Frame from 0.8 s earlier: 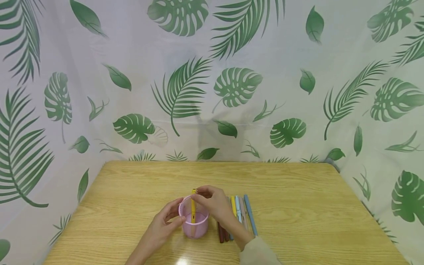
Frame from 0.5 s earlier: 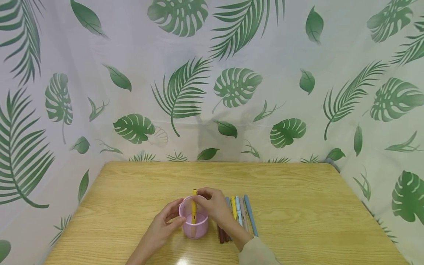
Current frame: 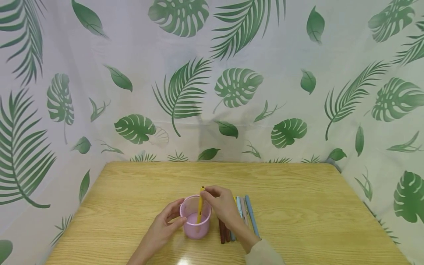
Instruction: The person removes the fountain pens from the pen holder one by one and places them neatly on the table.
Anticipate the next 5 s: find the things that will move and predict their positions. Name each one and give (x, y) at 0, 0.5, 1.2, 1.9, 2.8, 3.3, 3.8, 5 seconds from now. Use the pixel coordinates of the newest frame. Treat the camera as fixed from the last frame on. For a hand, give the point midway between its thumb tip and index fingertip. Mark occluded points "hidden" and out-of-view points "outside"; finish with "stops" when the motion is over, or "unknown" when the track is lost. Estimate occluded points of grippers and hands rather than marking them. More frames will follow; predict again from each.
yellow fountain pen: (201, 205) (206, 203) (214, 197) (226, 189) (256, 192) (265, 196) (274, 201) (270, 212)
right hand: (209, 186) (219, 183) (230, 179) (242, 174) (266, 175) (274, 177) (280, 183) (275, 189)

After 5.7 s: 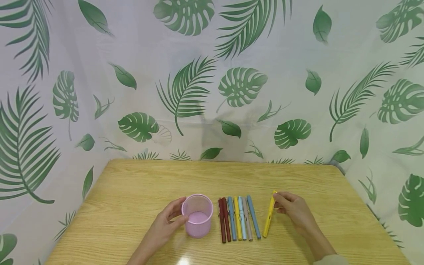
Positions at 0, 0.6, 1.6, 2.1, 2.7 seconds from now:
yellow fountain pen: (270, 214) (266, 216) (262, 218) (260, 218) (258, 217)
right hand: (274, 188) (270, 190) (264, 191) (263, 193) (266, 191)

